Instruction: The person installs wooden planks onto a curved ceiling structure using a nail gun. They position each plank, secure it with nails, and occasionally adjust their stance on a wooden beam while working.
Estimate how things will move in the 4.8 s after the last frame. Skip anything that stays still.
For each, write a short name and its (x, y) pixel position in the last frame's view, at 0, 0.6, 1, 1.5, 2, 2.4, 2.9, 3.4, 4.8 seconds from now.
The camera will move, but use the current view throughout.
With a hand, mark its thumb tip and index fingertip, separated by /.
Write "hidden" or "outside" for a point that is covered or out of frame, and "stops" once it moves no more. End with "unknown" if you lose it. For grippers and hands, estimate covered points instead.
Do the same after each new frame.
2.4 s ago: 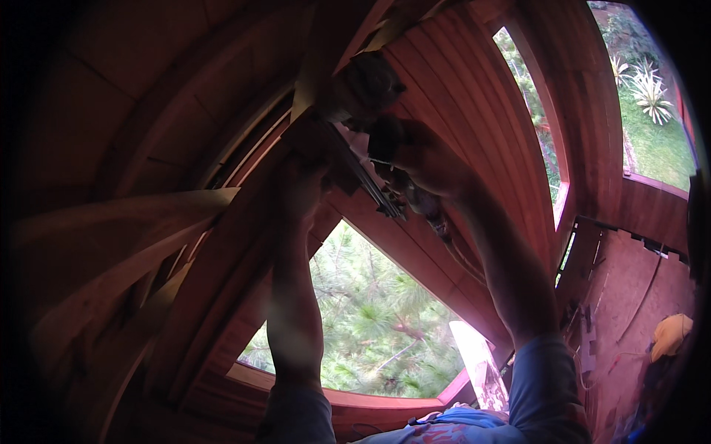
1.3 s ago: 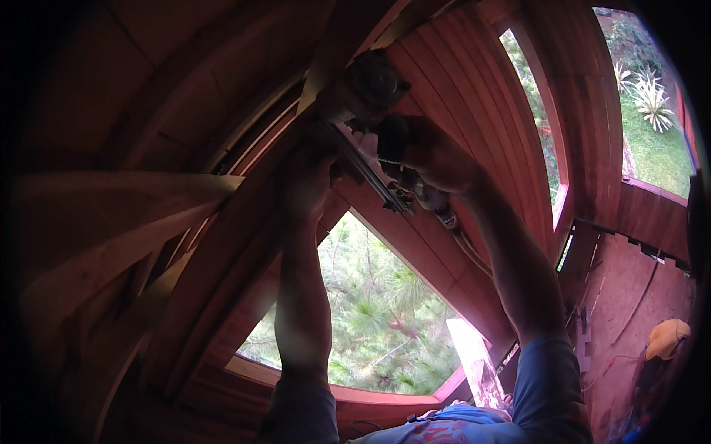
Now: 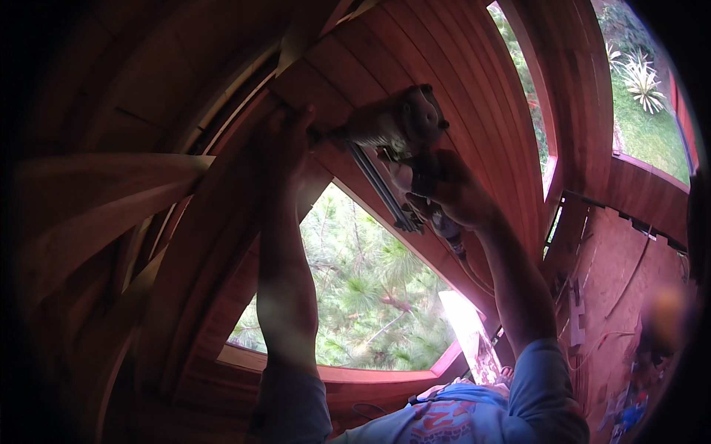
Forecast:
pneumatic nail gun: (400, 150) (402, 149) (448, 230) (492, 340) (497, 371) (489, 396) (484, 419) (489, 421) (511, 369)
short wooden plank: hidden hidden hidden hidden hidden (476, 342) (476, 342) (472, 347) (478, 299)
left hand: (310, 107)/(303, 116) (310, 104)/(300, 116) (314, 108)/(307, 121) (305, 114)/(292, 105) (451, 293)/(449, 290) (450, 348)/(447, 350) (470, 357)/(463, 355) (476, 355)/(460, 352) (468, 282)/(497, 289)
right hand: (400, 173)/(402, 186) (394, 172)/(395, 183) (440, 258)/(442, 254) (490, 362)/(486, 353) (489, 390)/(495, 378) (483, 407)/(495, 398) (479, 424)/(495, 419) (486, 426)/(503, 416) (502, 380)/(514, 369)

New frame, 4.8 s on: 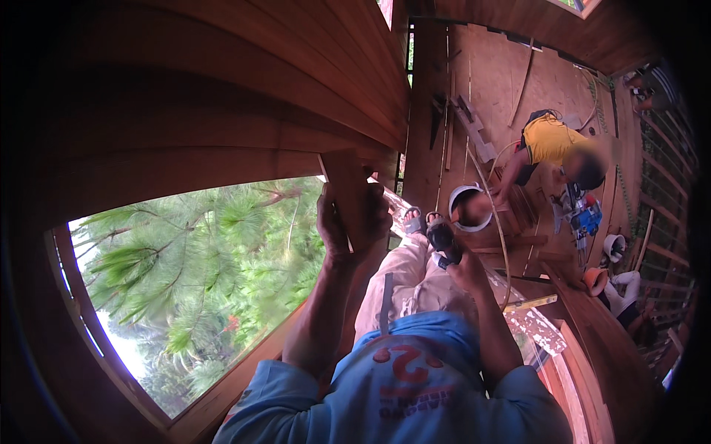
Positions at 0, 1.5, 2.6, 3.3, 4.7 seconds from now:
pneumatic nail gun: (443, 241) (447, 207) (455, 199) (451, 206) (445, 199)
short wooden plank: (350, 200) (72, 234) (172, 304) (365, 333) (27, 287)
left hand: (323, 184)/(372, 170) (61, 276)/(75, 261) (156, 314)/(92, 240) (326, 363)/(317, 301) (44, 316)/(38, 299)
right hand: (439, 259)/(446, 238) (453, 231)/(449, 210) (452, 218)/(455, 207) (456, 232)/(456, 214) (451, 226)/(446, 209)

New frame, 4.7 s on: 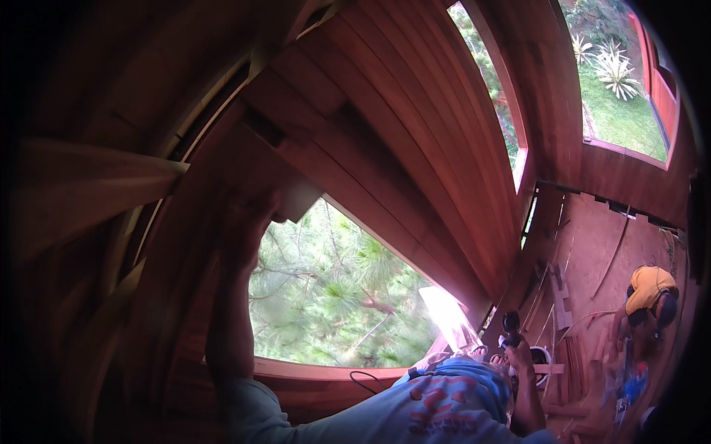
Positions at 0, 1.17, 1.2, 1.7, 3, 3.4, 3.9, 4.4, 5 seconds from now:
pneumatic nail gun: (511, 327) (496, 324) (495, 324) (488, 321) (491, 323) (482, 323) (483, 324) (474, 304) (397, 201)
short wooden plank: (276, 180) (254, 150) (254, 149) (250, 147) (253, 146) (253, 144) (254, 145) (256, 145) (260, 142)
left hand: (277, 199)/(274, 191) (258, 159)/(244, 157) (258, 158)/(244, 156) (255, 159)/(239, 155) (254, 156)/(237, 156) (256, 153)/(238, 153) (255, 155)/(239, 158) (254, 157)/(238, 155) (268, 151)/(254, 147)
right hand: (508, 348)/(509, 337) (500, 344)/(501, 339) (499, 344)/(500, 339) (492, 341)/(494, 339) (493, 344)/(496, 341) (487, 344)/(488, 345) (487, 345)/(489, 344) (465, 317)/(467, 316) (387, 226)/(387, 218)

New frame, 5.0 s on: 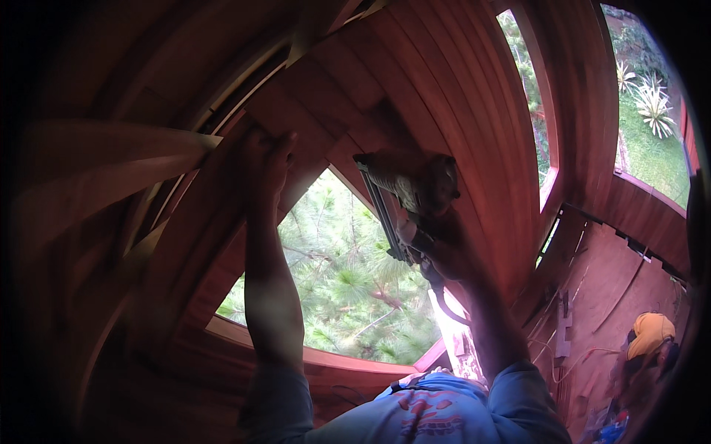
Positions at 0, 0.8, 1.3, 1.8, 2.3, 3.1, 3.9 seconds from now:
pneumatic nail gun: (413, 202) (406, 198) (412, 201) (412, 203) (394, 184) (377, 164) (372, 164)
right hand: (399, 225)/(402, 217) (390, 222)/(392, 209) (398, 223)/(401, 220) (399, 226)/(400, 219) (382, 210)/(381, 198) (364, 186)/(366, 199) (359, 191)/(364, 187)

